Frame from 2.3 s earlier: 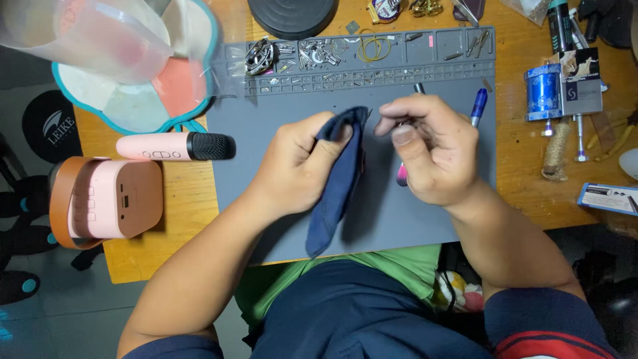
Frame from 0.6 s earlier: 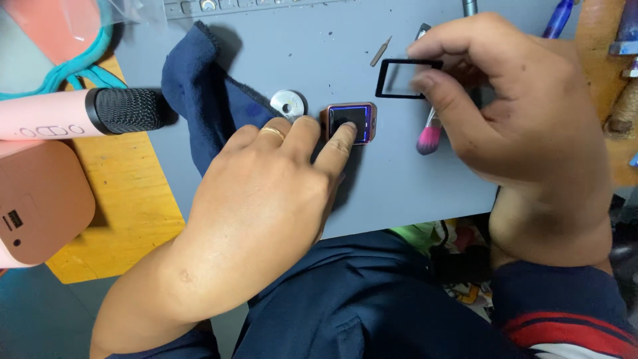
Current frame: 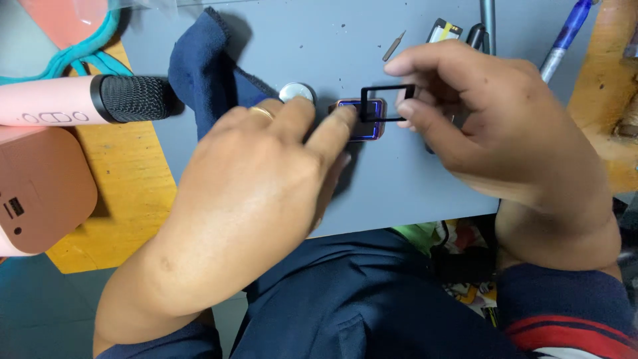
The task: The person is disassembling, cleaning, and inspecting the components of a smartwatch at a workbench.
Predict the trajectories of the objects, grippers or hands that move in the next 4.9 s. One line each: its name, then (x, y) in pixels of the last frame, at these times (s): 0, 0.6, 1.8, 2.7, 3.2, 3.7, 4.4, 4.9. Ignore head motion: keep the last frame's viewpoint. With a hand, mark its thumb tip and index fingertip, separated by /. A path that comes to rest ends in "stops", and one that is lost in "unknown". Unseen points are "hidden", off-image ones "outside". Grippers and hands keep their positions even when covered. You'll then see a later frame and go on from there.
black-bordered screen glass: (387, 103) (362, 120) (389, 111) (367, 117) (365, 117) (387, 91) (401, 75) (396, 68)
rose-gold smartwatch body: (359, 120) (357, 120) (361, 119) (364, 117) (365, 117) (381, 90) (400, 68) (394, 63)
left hand: (340, 151)/(341, 101) (293, 124)/(299, 110) (307, 115)/(309, 87) (321, 125)/(315, 102) (317, 126)/(316, 97) (397, 163)/(337, 17) (389, 108)/(395, 49) (379, 88)/(388, 43)
right hand: (405, 105)/(393, 71) (403, 110)/(371, 99) (402, 146)/(398, 89) (386, 143)/(377, 97) (385, 147)/(373, 94) (368, 127)/(408, 65) (422, 89)/(430, 54) (447, 59)/outside

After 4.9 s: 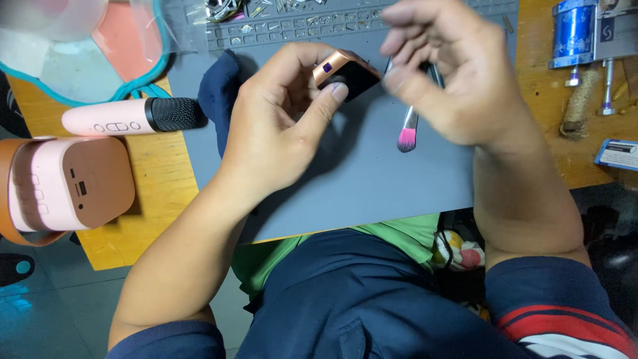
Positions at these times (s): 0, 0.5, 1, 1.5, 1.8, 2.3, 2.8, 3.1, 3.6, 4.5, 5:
rose-gold smartwatch body: (346, 75) (359, 109) (349, 114) (349, 115) (345, 127) stops
small silver battery: (398, 67) (398, 67) (403, 68) (404, 70) (359, 94) (345, 80) (362, 99) (361, 97) (362, 99) (366, 103) (369, 106)
black plastic watch frame: (391, 67) (391, 67) (393, 68) (394, 68) (354, 94) (348, 80) (365, 97) (363, 96) (364, 97) (368, 101) (371, 103)
yellow rubber band: (398, 67) (398, 67) (399, 68) (400, 70) (360, 93) (342, 80) (360, 105) (359, 102) (359, 107) (362, 110) (365, 113)
left hand: (342, 93)/(342, 64) (341, 122)/(359, 106) (348, 138)/(344, 128) (348, 143)/(346, 123) (333, 99)/(343, 45) (342, 101)/(350, 46) (362, 129)/(374, 78) (359, 124)/(373, 77) (360, 129)/(374, 77) (362, 134)/(377, 82) (366, 137)/(381, 85)
right hand: (390, 76)/(388, 14) (407, 69)/(416, 27) (406, 81)/(407, 48) (405, 82)/(406, 52) (366, 104)/(374, 51) (377, 97)/(387, 82) (374, 108)/(378, 99) (373, 100)/(376, 94) (374, 102)/(379, 91) (364, 105)/(379, 97) (359, 107)/(380, 102)

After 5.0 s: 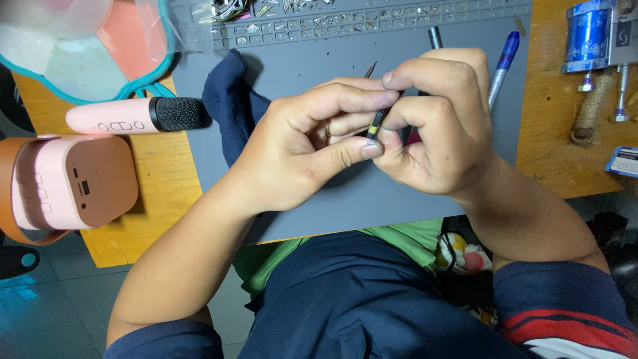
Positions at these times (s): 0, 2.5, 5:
small silver battery: (377, 123) (337, 113) (399, 88)
black plastic watch frame: (379, 120) hidden (400, 84)
yellow rubber band: (373, 130) (338, 118) (392, 94)
left hand: (372, 152)/(390, 102) (350, 132)/(345, 92) (195, 279)/(174, 190)

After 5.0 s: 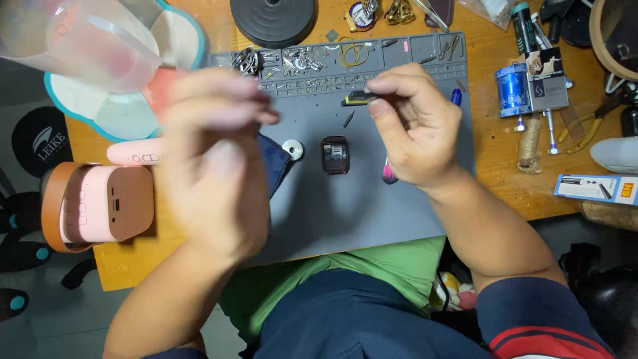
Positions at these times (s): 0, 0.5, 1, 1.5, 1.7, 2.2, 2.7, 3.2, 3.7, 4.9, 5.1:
small silver battery: (360, 98) (344, 132) (336, 133) (335, 133) (336, 134) (340, 139) (339, 139) (341, 141) (325, 127) (322, 124) (330, 129)
black plastic watch frame: (361, 95) (338, 130) (330, 129) (331, 128) (332, 129) (337, 135) (338, 137) (343, 140) (329, 126) (326, 124) (333, 131)
yellow rubber band: (356, 102) (343, 131) (336, 135) (334, 136) (335, 139) (339, 142) (343, 145) (341, 140) (336, 128) (336, 121) (343, 120)
left hand: (236, 178)/(225, 128) (337, 151)/(346, 108) (334, 159)/(327, 91) (331, 157)/(325, 91) (331, 158)/(324, 91) (334, 156)/(335, 94) (332, 160)/(335, 125) (335, 163)/(340, 131) (317, 132)/(330, 111) (319, 129)/(324, 109) (324, 135)/(332, 112)
right hand: (373, 105)/(373, 87) (354, 129)/(357, 129) (354, 138)/(361, 110) (351, 140)/(359, 109) (349, 139)/(357, 117) (351, 141)/(354, 137) (355, 146)/(372, 158) (354, 136)/(369, 142) (353, 132)/(365, 134) (355, 129)/(353, 121) (361, 113)/(367, 109)

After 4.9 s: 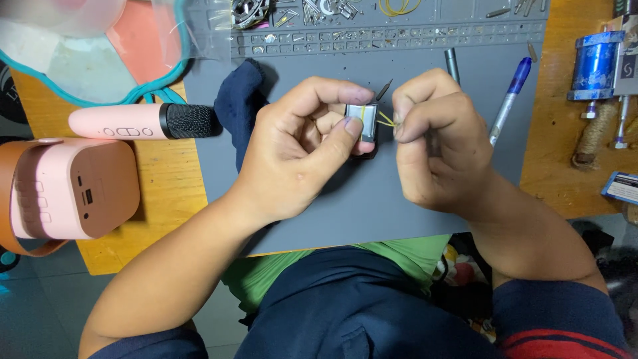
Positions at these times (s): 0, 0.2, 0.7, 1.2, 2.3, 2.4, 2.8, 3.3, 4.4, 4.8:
small silver battery: (361, 123) (372, 131) (345, 81) (354, 94) (390, 117) (386, 113) (380, 116) (366, 105) (391, 65) (383, 53)
black plastic watch frame: (367, 123) (376, 135) (352, 81) (362, 92) (388, 115) (385, 112) (377, 113) (363, 94) (364, 92) (369, 98)
yellow rubber band: (381, 119) (392, 119) (387, 173) (463, 7) hidden hidden hidden hidden hidden hidden
left hand: (355, 129)/(365, 101) (361, 137)/(377, 107) (332, 95)/(334, 69) (348, 109)/(348, 79) (367, 137)/(368, 131) (364, 135)/(363, 130) (359, 135)/(363, 122) (352, 119)/(361, 105) (352, 114)/(353, 103) (357, 122)/(357, 108)
right hand: (402, 127)/(408, 125) (417, 109)/(433, 110) (401, 135)/(395, 140) outside/(474, 5) (401, 129)/(399, 113) (397, 125)/(398, 109) (404, 124)/(392, 115) (391, 111)/(389, 92) (431, 51)/(423, 33) (469, 79)/(471, 49)

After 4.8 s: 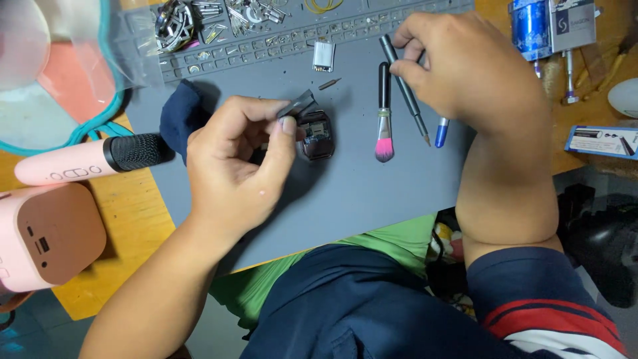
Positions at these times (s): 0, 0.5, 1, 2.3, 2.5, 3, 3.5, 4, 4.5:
black plastic watch frame: (297, 106) (299, 119) (294, 132) (304, 143) (305, 146) (311, 151) (317, 169) (317, 172) (319, 178)
pink-tipped brush: (384, 112) (382, 112) (347, 76) stops
left hand: (291, 131)/(287, 118) (299, 148)/(286, 134) (274, 145)/(281, 126) (281, 152)/(287, 137) (280, 157)/(286, 139) (291, 165)/(286, 150) (302, 178)/(292, 167) (304, 181)/(292, 170) (306, 201)/(299, 177)
right hand: (405, 67)/(401, 38) (400, 69)/(395, 32) (297, 165)/(307, 93) (301, 139)/(309, 119) (303, 145)/(310, 124) (309, 165)/(319, 134) (325, 170)/(331, 158) (325, 173)/(330, 158) (328, 178)/(331, 165)

